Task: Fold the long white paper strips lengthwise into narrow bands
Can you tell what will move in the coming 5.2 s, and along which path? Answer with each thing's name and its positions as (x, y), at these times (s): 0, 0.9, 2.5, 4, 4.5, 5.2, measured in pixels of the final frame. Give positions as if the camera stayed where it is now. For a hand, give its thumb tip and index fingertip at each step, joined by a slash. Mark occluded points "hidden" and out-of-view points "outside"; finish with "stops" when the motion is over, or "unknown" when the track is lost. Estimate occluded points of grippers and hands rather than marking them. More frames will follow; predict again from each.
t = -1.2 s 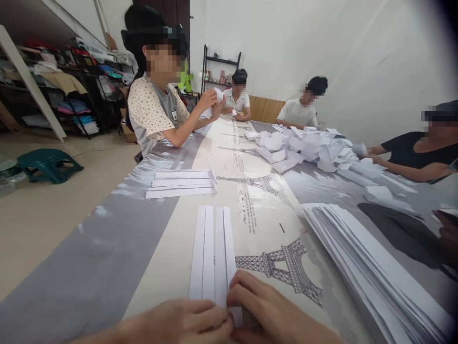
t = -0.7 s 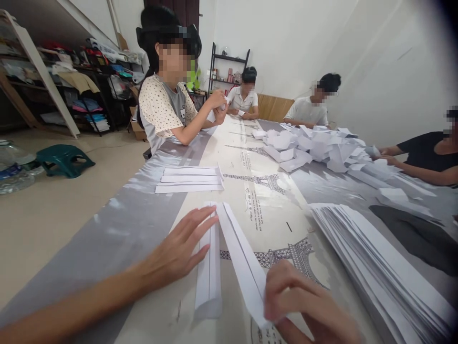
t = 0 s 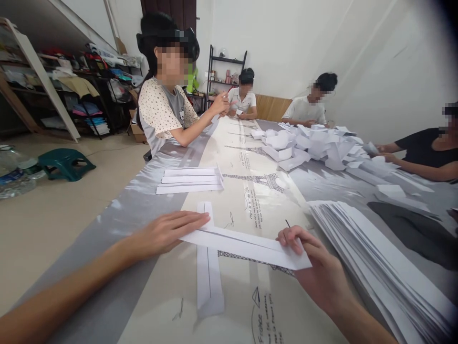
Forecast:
folded white paper band: (245, 247) (195, 200) (187, 189) stops
long white paper strip: hidden hidden hidden (304, 238) (246, 255) (239, 259)
left hand: (187, 231)/(209, 220) (162, 201)/(168, 199) (176, 209)/(181, 196) (204, 247)/(214, 221) (237, 224)/(229, 240) (232, 220)/(230, 236)
right hand: (294, 249)/(297, 251) (280, 231)/(271, 225) unknown

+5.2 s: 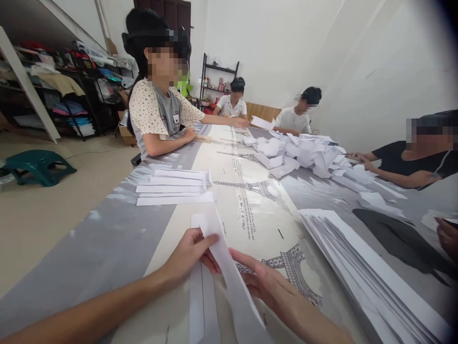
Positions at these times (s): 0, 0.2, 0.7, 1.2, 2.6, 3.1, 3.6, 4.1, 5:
long white paper strip: (233, 277) (234, 280) (238, 278) (239, 265) (228, 233) (234, 283) (243, 309) (241, 319) (245, 320)
left hand: (225, 233)/(223, 250) (220, 228)/(226, 253) (223, 233)/(220, 246) (212, 222)/(217, 228) (187, 198)/(184, 206) (205, 216)/(206, 232) (226, 258)/(214, 269) (233, 267)/(221, 285) (225, 265)/(219, 278)
right hand: (252, 270)/(235, 252) (241, 283)/(233, 246) (239, 285)/(231, 258) (255, 283)/(243, 271) (271, 256)/(255, 244) (249, 282)/(236, 274) (241, 293)/(248, 311) (237, 286)/(248, 306) (237, 287)/(240, 302)

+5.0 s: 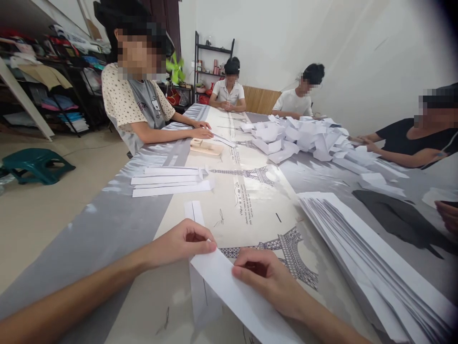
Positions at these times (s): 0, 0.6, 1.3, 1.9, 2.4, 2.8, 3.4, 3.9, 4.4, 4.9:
long white paper strip: (240, 298) (234, 307) (224, 314) (201, 293) (193, 287) (183, 290) (174, 305) (187, 316) (191, 324) (194, 330)
left hand: (220, 249)/(214, 262) (210, 266)/(210, 277) (201, 290)/(197, 303) (196, 283)/(189, 293) (208, 277)/(185, 292) (218, 270)/(203, 289) (220, 277)/(200, 285) (229, 280)/(207, 289) (232, 280)/(206, 290) (234, 283)/(206, 288)
right hand: (231, 270)/(236, 282) (231, 289)/(237, 301) (238, 309)/(242, 315) (245, 293)/(247, 296) (245, 257)/(247, 268) (245, 250)/(249, 261) (242, 259)/(255, 280) (240, 267)/(245, 272) (239, 259)/(241, 278) (237, 261)/(242, 280)

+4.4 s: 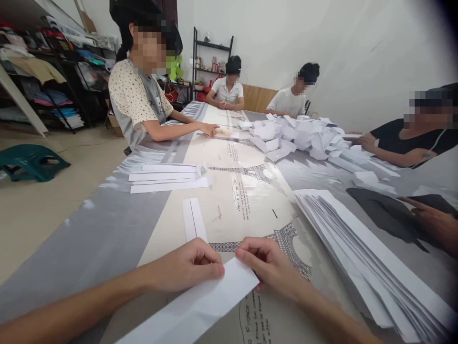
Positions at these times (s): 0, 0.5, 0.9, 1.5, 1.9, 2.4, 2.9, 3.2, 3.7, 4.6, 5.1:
long white paper strip: (190, 313) (192, 319) (197, 300) (218, 277) (232, 257) (248, 239) (266, 224) (270, 224) (233, 255) (234, 258) (238, 259)
left hand: (229, 271)/(204, 282) (231, 274)/(204, 280) (227, 258)/(200, 271) (228, 253)/(199, 267) (230, 258)/(201, 270) (231, 258)/(204, 280) (229, 253)/(212, 286) (229, 258)/(212, 297) (220, 233)/(210, 262) (218, 222)/(207, 252) (200, 199)/(193, 223)
right hand: (236, 252)/(238, 270) (235, 254)/(239, 272) (249, 231)/(249, 256) (241, 239)/(252, 266) (244, 236)/(254, 262) (243, 236)/(256, 265) (250, 230)/(264, 262) (256, 230)/(268, 260) (232, 263)/(229, 275) (230, 279)/(232, 283) (232, 276)/(235, 281)

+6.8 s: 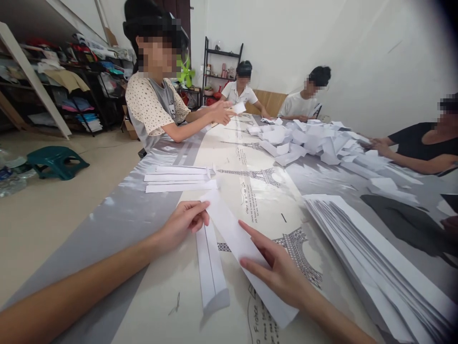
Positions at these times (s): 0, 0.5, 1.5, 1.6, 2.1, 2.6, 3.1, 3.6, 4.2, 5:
long white paper strip: (242, 249) (244, 246) (250, 255) (250, 256) (247, 271) (249, 266) stops
left hand: (211, 202)/(206, 226) (203, 202)/(208, 200) (230, 256)/(236, 240) (231, 256)/(236, 239) (226, 247)/(227, 242) (223, 242)/(231, 231) (224, 244)/(233, 227) stops
right hand: (243, 259)/(240, 223) (246, 258)/(242, 224) (249, 257)/(239, 234) (249, 258)/(240, 234) (249, 270)/(234, 242) (244, 268)/(230, 242) (245, 269)/(230, 247) (245, 270)/(231, 244) stops

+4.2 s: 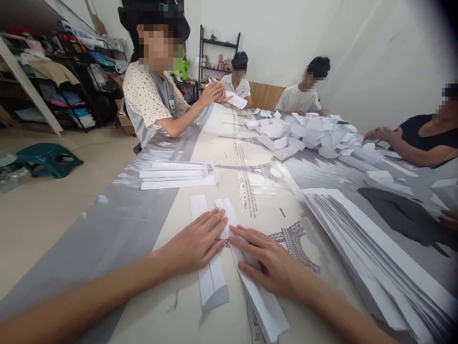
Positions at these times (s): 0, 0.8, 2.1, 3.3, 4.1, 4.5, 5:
long white paper strip: (246, 261) (246, 261) (243, 267) (233, 266) stops
right hand: (243, 265)/(227, 239) (244, 264)/(229, 238) (240, 270)/(227, 241) (244, 284)/(226, 286) (247, 285)/(229, 289) (248, 315)/(229, 310) (247, 314)/(231, 308)

